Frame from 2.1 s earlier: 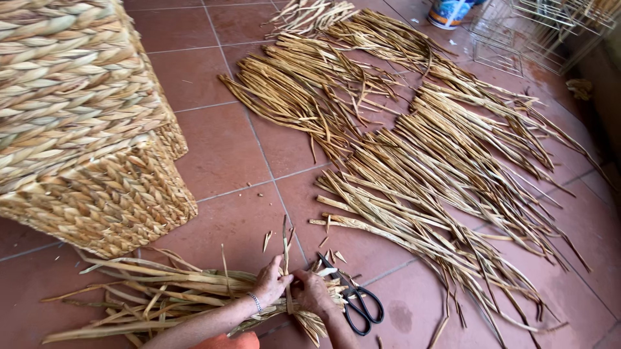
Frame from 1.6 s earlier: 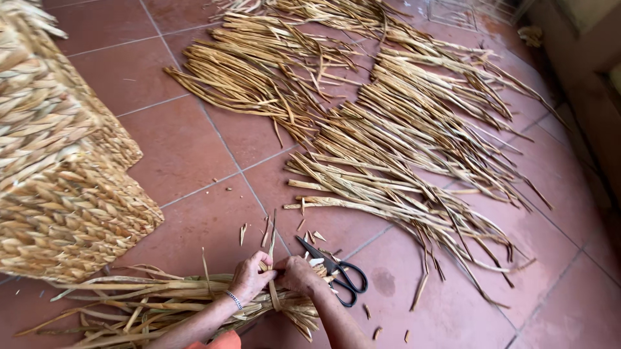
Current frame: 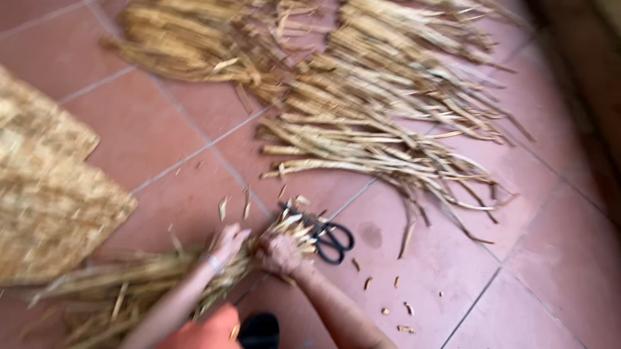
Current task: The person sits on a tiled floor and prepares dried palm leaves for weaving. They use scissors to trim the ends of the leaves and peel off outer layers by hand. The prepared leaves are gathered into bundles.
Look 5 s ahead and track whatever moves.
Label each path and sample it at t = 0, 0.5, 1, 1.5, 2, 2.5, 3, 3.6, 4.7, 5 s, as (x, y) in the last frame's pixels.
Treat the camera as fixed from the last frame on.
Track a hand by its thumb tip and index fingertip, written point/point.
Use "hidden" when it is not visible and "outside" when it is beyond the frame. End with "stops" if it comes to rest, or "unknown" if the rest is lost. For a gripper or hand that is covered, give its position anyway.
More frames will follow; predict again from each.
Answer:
tied bundle of dried leaves: (175, 276) (173, 277) (168, 280) (179, 253) (228, 241) (114, 240) (143, 243) (146, 228) stops
loose bunch of dried leaves: (374, 160) (374, 160) (374, 160) (374, 160) (374, 160) (374, 160) (374, 160) (374, 160) (356, 165) (349, 164)
left hand: (248, 230)/(236, 237) (247, 230)/(239, 233) (245, 274)/(235, 234) (236, 234)/(219, 202) (248, 271)/(211, 214) (140, 243)/(114, 200) (166, 255)/(137, 221) (233, 187)/(232, 174) (271, 210)/(267, 204) (285, 211)/(279, 204)
right hand: (259, 252)/(262, 246) (264, 258)/(266, 254) (274, 233)/(276, 226) (257, 267)/(260, 245) (259, 200)/(246, 195) (278, 218)/(282, 213) (327, 243)/(326, 226) (338, 172)/(336, 154) (317, 170)/(316, 133) (324, 183)/(312, 140)

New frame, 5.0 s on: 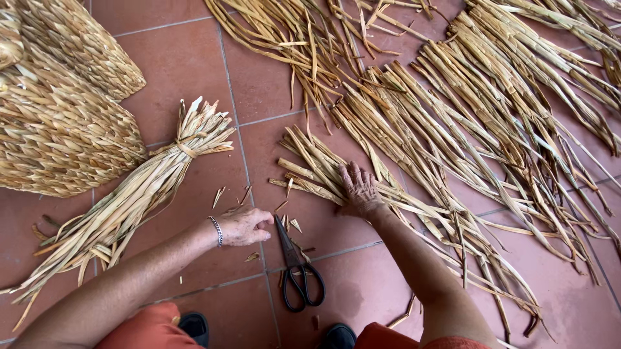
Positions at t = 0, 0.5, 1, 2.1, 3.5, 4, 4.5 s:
black scissors: (295, 266) (295, 266) (295, 266) (295, 266) (295, 266) (295, 270) (319, 260)
loose bunch of dried leaves: (383, 199) (387, 199) (372, 221) (330, 231) hidden hidden (150, 57)
left hand: (267, 238)/(269, 225) (321, 238)/(320, 228) (342, 204)/(345, 201) (323, 203)/(323, 203) unknown
right hand: (337, 214)/(344, 162) (353, 191)/(361, 167) (343, 217)/(347, 194) (394, 179)/(399, 165) (378, 250)/(391, 246) (293, 295)/(295, 275) (322, 269)/(329, 252)

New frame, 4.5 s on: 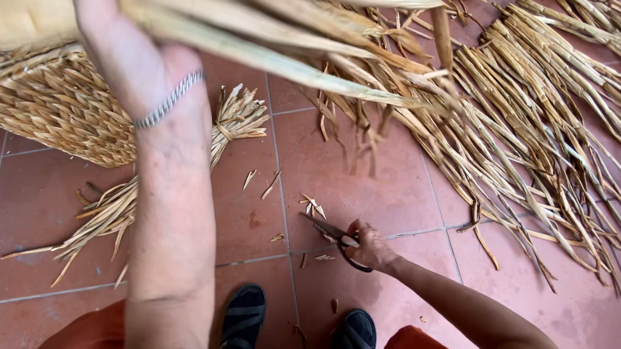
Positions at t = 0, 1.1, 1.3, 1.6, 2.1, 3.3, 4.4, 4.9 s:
black scissors: (342, 238) (394, 241) (394, 245) (390, 248) (389, 240) (387, 255) (370, 254) (365, 254)
loose bunch of dried leaves: (233, 24) (265, 197) stops
left hand: (105, 4)/outside (337, 210)/(337, 206) (333, 193)/(338, 186) (332, 189)/(332, 186) (333, 199)/(332, 196) (340, 206)/(338, 204) (339, 206)/(338, 204) (338, 217)/(335, 215)
right hand: (344, 247)/(352, 233) (384, 247)/(387, 250) (386, 253)/(387, 247) (383, 258)/(378, 247) (384, 246)/(375, 242) (385, 259)/(369, 261) (359, 263)/(367, 252) (357, 262)/(358, 264)

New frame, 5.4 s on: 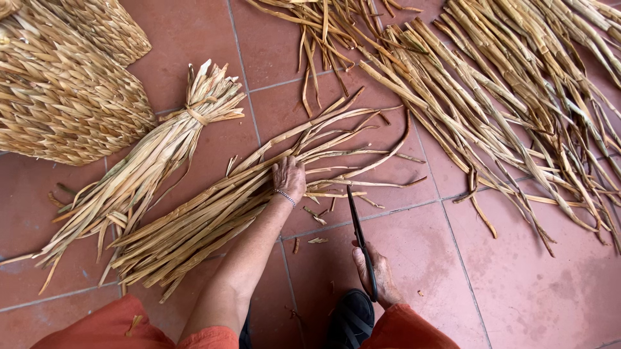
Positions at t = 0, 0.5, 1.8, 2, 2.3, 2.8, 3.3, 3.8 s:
black scissors: (361, 242) (345, 235) (358, 233) (361, 228) (376, 233) (387, 234) (390, 231) (382, 233)
loose bunch of dried leaves: (247, 192) (247, 190) (243, 192) (243, 192) (242, 197) (236, 200) (235, 199) (241, 197)
left hand: (304, 175)/(301, 168) (308, 183)/(307, 185) (314, 189)/(315, 189) (316, 194)/(317, 192) (315, 213)/(317, 205) (327, 180)/(325, 178) (323, 192)/(324, 192) (338, 180)/(338, 165)
right hand: (356, 249)/(355, 242) (341, 238)/(340, 233) (356, 232)/(346, 235) (361, 229)/(349, 233) (378, 233)/(363, 235) (389, 232)/(372, 234) (396, 228)/(376, 233) (385, 231)/(369, 233)

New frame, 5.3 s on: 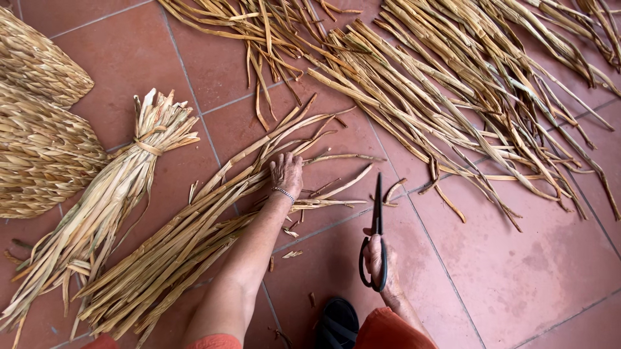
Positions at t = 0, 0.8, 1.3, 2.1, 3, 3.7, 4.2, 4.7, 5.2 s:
black scissors: (376, 235) (355, 235) (362, 227) (375, 225) (352, 224) (363, 225) (369, 224) (354, 231) (345, 228)
left hand: (298, 171)/(300, 161) (330, 200)/(326, 196) (319, 178)/(319, 172) (318, 189)/(315, 189) (308, 190)/(309, 191) (310, 195)/(313, 193) (312, 192)/(304, 195) (286, 159)/(284, 154) (315, 193)/(312, 194)
right hand: (376, 235)/(366, 232) (354, 234)/(347, 237) (368, 226)/(351, 230) (378, 222)/(361, 226) (356, 223)/(345, 221) (359, 225)/(357, 217) (370, 223)/(360, 226) (355, 230)/(345, 228) (345, 227)/(339, 231)

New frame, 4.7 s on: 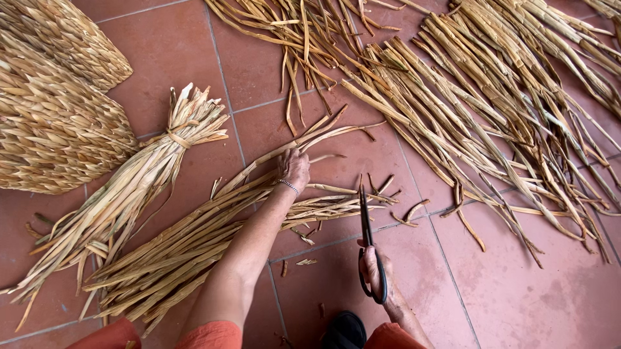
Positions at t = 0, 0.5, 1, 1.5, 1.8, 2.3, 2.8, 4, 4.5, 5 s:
black scissors: (369, 246) (360, 243) (370, 245) (373, 233) (376, 232) (384, 239) (377, 236) (366, 232) (367, 235) (382, 234)
loose bunch of dried leaves: (225, 223) (225, 233) (223, 230) (220, 235) (221, 237) (225, 228) (225, 229) (227, 234) (227, 235) (230, 223)
left hand: (306, 167)/(304, 163) (333, 205)/(329, 205) (323, 165)/(316, 147) (329, 181)/(327, 182) (330, 196)/(331, 192) (319, 172)/(312, 153) (303, 162)/(302, 154) (321, 189)/(319, 184) (318, 188)/(319, 185) (306, 212)/(290, 160)
right hand: (370, 246)/(360, 242) (361, 242)/(353, 246) (373, 243)/(360, 245) (376, 232)/(366, 229) (379, 232)/(366, 230) (388, 236)/(372, 238) (378, 237)/(369, 234) (373, 230)/(357, 231) (373, 233)/(358, 231) (382, 233)/(369, 236)

